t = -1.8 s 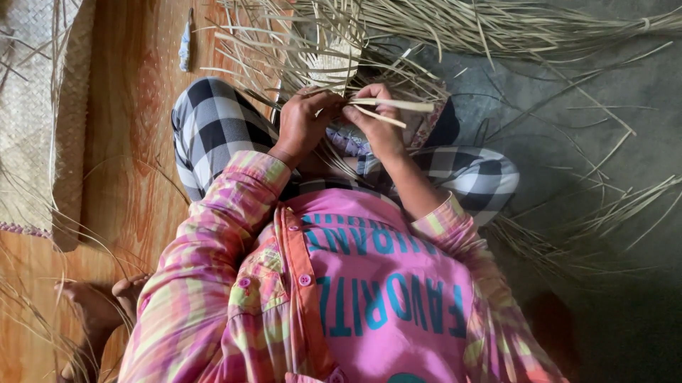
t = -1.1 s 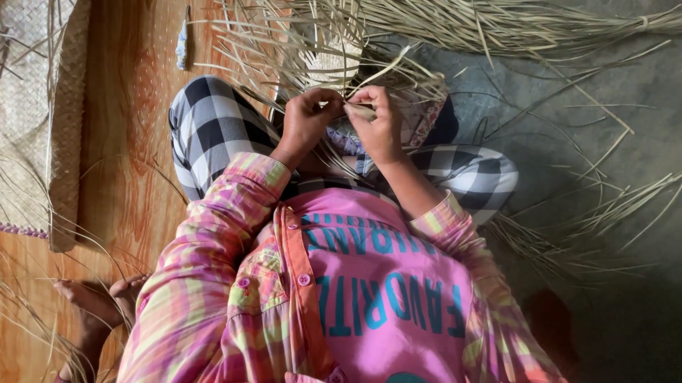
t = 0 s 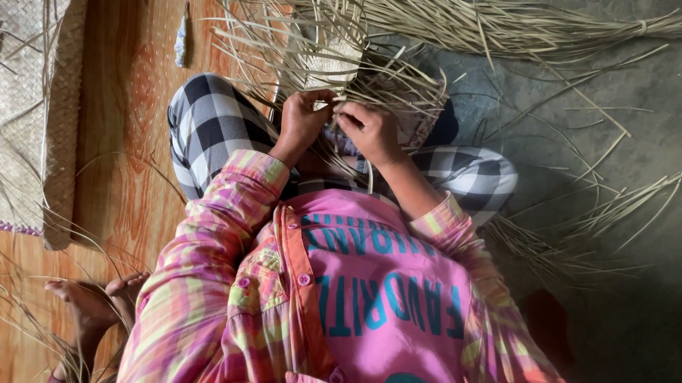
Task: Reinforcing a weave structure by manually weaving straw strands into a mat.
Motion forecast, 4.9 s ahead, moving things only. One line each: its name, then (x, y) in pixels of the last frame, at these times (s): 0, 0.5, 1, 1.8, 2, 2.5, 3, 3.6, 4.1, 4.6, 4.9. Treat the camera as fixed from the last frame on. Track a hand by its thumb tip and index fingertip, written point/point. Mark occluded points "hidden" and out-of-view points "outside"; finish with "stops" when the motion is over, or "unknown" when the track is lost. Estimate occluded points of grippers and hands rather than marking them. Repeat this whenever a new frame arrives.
left hand: (337, 109)/(336, 101) (337, 105)/(335, 97) (334, 98)/(326, 92) (327, 81)/(323, 90) (330, 84)/(330, 93) (335, 103)/(333, 101) (335, 105)/(334, 103) (334, 102)/(331, 103) (332, 104)/(330, 104) (334, 109)/(333, 107) (327, 106)/(324, 106)
right hand: (337, 118)/(337, 110) (350, 104)/(357, 92) (335, 124)/(331, 118) (338, 117)/(330, 106) (338, 121)/(328, 117) (349, 99)/(343, 93) (338, 91)/(340, 89) (346, 96)/(341, 95) (346, 100)/(344, 93) (340, 102)/(333, 101) (342, 97)/(331, 99)

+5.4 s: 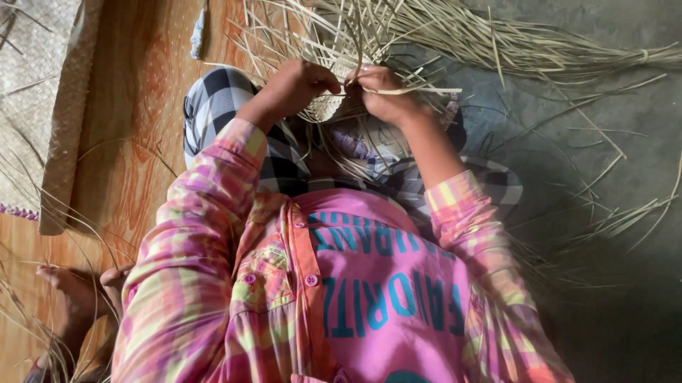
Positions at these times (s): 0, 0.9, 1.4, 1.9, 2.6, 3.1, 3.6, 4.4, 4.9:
partly woven straw piece with loose strands: (334, 74) (344, 72) (352, 70) (349, 67) (344, 64) stops
left hand: (329, 88)/(338, 87) (343, 108)/(350, 99) (349, 103)/(351, 98) (344, 99)/(349, 96) (347, 103)/(342, 97) (345, 100)/(340, 98) (340, 107)/(343, 92) (340, 98)/(343, 92) (340, 95)/(342, 87)
right hand: (369, 85)/(354, 92) (356, 88)/(350, 90) (349, 106)/(367, 111) (348, 117)/(351, 111) (362, 95)/(370, 92) (342, 100)/(338, 89) (351, 97)/(351, 91) (352, 110)/(352, 108) (354, 105)/(360, 106)

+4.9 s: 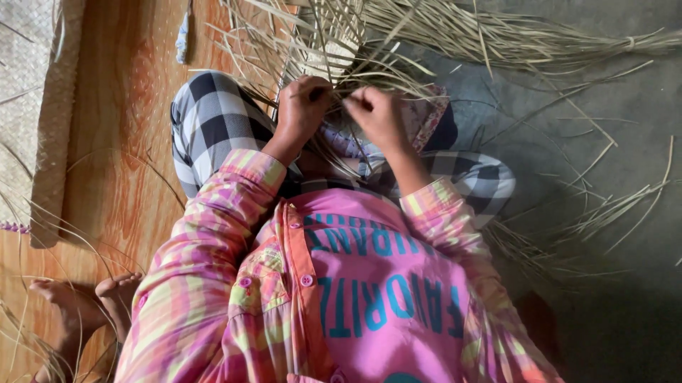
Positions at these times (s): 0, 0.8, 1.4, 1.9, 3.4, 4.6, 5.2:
partly woven straw piece with loose strands: (331, 61) (335, 61) (336, 69) (334, 69) (333, 62) (393, 29) (368, 95)
left hand: (330, 93)/(332, 86) (336, 98)/(330, 91) (339, 110)/(336, 90) (337, 108)/(333, 98) (344, 106)/(340, 105) (404, 69)/(407, 58) (364, 118)/(365, 107)
right hand: (344, 103)/(350, 104) (352, 100)/(342, 97) (344, 107)/(346, 103) (355, 109)/(353, 109) (350, 95)/(354, 93) (411, 67)/(419, 47) (365, 120)/(368, 111)

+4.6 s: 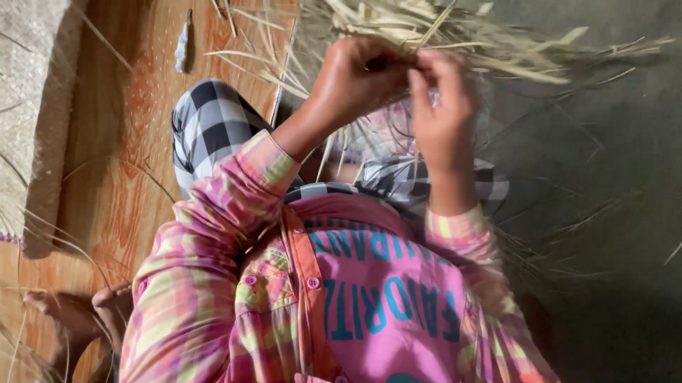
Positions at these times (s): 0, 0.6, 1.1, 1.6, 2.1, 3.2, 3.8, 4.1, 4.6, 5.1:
partly woven straw piece with loose strands: (394, 37) (369, 103) (370, 110) (358, 117) (368, 110) (363, 109) (355, 114) (355, 113) stops
left hand: (405, 75)/(408, 65) (366, 125)/(366, 114) (359, 129)/(353, 127) (344, 127)/(348, 130) (354, 138)/(360, 139) (357, 143)/(357, 140) (350, 150)/(355, 151) (349, 135)/(345, 135) (355, 139)/(353, 138) (351, 143)/(334, 146)
right hand: (412, 73)/(419, 54) (367, 126)/(369, 118) (334, 157)/(325, 161) (381, 150)/(376, 141) (371, 149)/(371, 153) (384, 152)/(371, 136) (361, 116)/(366, 118) (381, 110)/(385, 113) (366, 128)/(370, 127) (374, 135)/(377, 132)

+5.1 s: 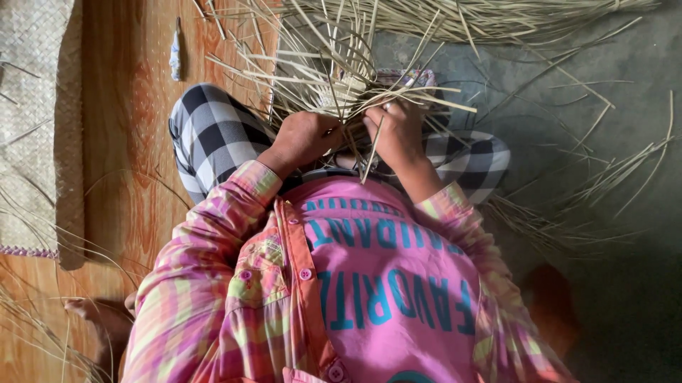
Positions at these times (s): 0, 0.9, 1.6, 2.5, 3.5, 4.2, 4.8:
left hand: (341, 132)/(325, 138) (340, 133)/(339, 132) (332, 126)/(341, 127) (344, 133)/(346, 136) (342, 134)/(348, 135) (339, 134)/(340, 128) (339, 134)/(341, 127)
right hand: (365, 121)/(368, 118) (354, 124)/(349, 121) (346, 129)/(351, 124) (354, 130)/(346, 125) (345, 125)/(353, 124) (353, 143)/(346, 141) (360, 145)/(360, 141)

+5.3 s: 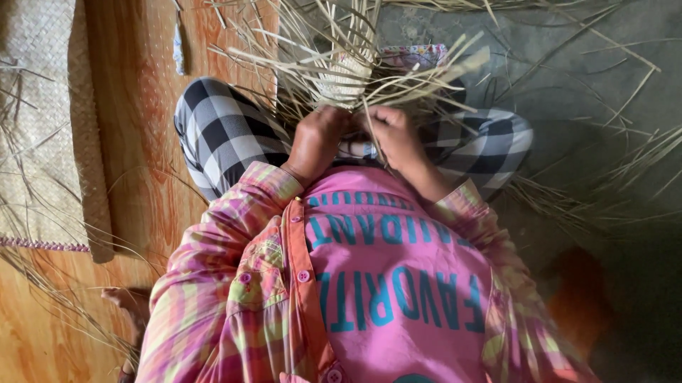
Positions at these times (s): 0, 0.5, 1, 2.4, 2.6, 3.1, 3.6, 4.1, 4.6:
left hand: (344, 118)/(345, 118) (348, 119)/(349, 114) (346, 124)/(349, 121) (337, 114)/(337, 112) (343, 121)/(337, 116) (342, 122)/(341, 119) (334, 119)/(333, 107) (335, 100)/(327, 96) (331, 105)/(318, 101)
right hand: (362, 120)/(357, 120) (358, 106)/(355, 97) (357, 105)/(360, 97) (355, 118)/(353, 106) (349, 103)/(355, 99) (345, 112)/(346, 106) (349, 127)/(352, 129) (353, 120)/(342, 114) (338, 109)/(338, 102)

